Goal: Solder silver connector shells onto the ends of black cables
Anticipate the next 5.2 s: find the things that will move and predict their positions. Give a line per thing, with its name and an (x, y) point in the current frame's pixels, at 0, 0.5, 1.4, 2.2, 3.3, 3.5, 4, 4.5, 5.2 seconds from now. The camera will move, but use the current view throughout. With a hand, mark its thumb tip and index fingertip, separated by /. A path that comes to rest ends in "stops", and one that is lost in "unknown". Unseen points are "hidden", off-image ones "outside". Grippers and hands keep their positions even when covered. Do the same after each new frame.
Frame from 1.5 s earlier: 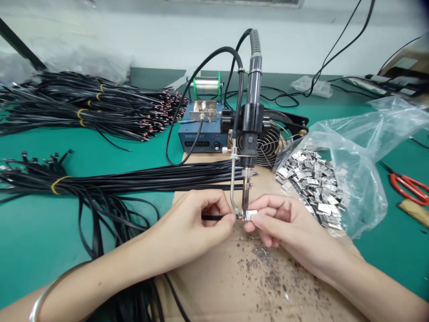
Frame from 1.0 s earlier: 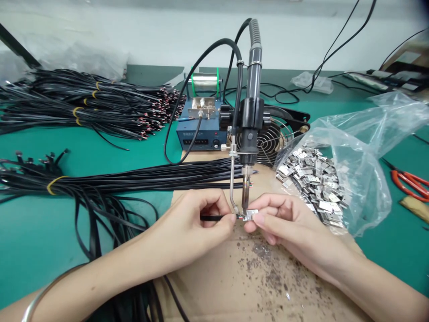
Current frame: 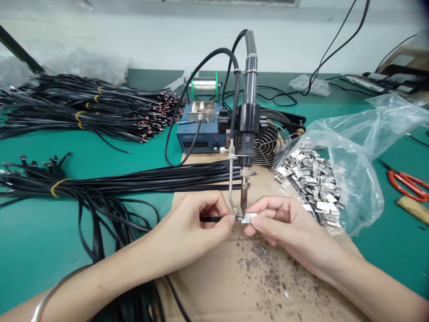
silver connector shell: (249, 218) (248, 218) (249, 219) (249, 220) (246, 221) (248, 221) (249, 222) (249, 222) (248, 227)
left hand: (232, 218)/(226, 231) (232, 221)/(226, 233) (233, 218)/(228, 231) (232, 220)/(226, 234) (233, 219)/(231, 234) (233, 215)/(231, 230) (233, 219)/(231, 233) (233, 220)/(230, 234) (235, 225)/(232, 239)
right hand: (243, 220)/(244, 218) (242, 226)/(243, 217) (243, 225)/(243, 220) (243, 224)/(244, 219) (242, 229)/(244, 225) (243, 226)/(244, 224) (244, 228)/(246, 228) (244, 227)/(246, 227) (245, 235)/(245, 235)

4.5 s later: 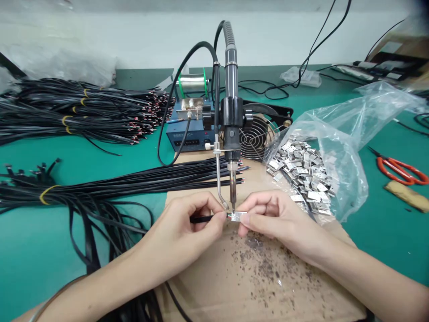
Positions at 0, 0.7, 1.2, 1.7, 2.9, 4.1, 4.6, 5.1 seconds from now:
flat black cable: hidden hidden hidden hidden (183, 285) (173, 285) (177, 283) (183, 289)
silver connector shell: hidden hidden hidden (288, 198) hidden hidden hidden (218, 306)
left hand: (224, 215)/(222, 229) (226, 220)/(223, 234) (215, 311)/outside (169, 203)/(169, 203) (236, 318)/outside (211, 279)/(188, 298) (208, 277)/(206, 304) (215, 286)/(206, 311)

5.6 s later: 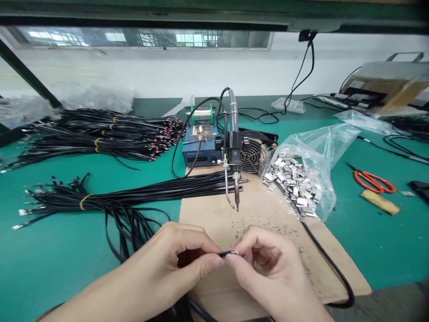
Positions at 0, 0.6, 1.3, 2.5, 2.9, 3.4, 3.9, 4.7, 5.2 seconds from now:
flat black cable: (204, 258) (202, 255) (205, 240) (213, 214) stops
silver connector shell: hidden hidden (249, 243) (240, 209) stops
left hand: (219, 257)/(216, 280) (226, 252)/(214, 262) (224, 235)/(219, 248) (228, 213)/(225, 220) stops
right hand: (224, 258)/(235, 271) (227, 248)/(231, 252) (246, 238)/(248, 245) (237, 213)/(238, 207) (237, 213)/(238, 209) (240, 210)/(239, 208) (237, 210)/(238, 209) (237, 215)/(239, 208) (238, 216)/(239, 210)

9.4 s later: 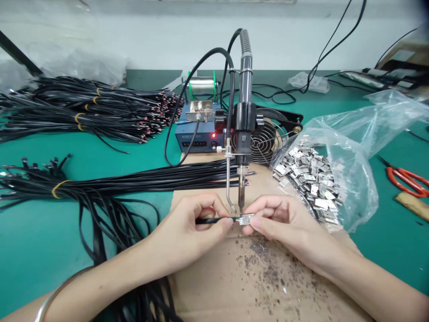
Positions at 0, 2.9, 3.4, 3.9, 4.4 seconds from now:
flat black cable: hidden hidden hidden (196, 279) (195, 289)
silver connector shell: hidden hidden (331, 225) (256, 284) (249, 293)
left hand: (231, 219)/(228, 230) (158, 182)/(150, 188) unknown
right hand: (244, 225)/(245, 219) (300, 189)/(286, 194) (332, 221)/(325, 230) (245, 281)/(247, 276) (226, 289)/(246, 293)

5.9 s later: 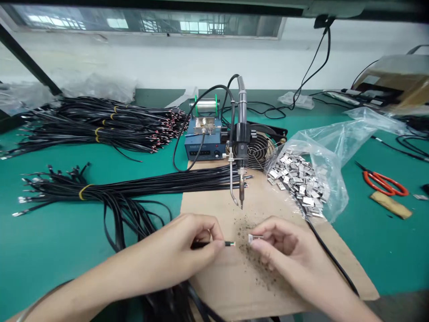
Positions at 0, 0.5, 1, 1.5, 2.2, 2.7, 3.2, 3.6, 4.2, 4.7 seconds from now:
flat black cable: (202, 244) (214, 210) stops
silver connector shell: (254, 238) (242, 207) stops
left hand: (225, 241)/(217, 257) (233, 211)/(228, 219) stops
right hand: (247, 242)/(247, 240) (238, 210)/(241, 206) stops

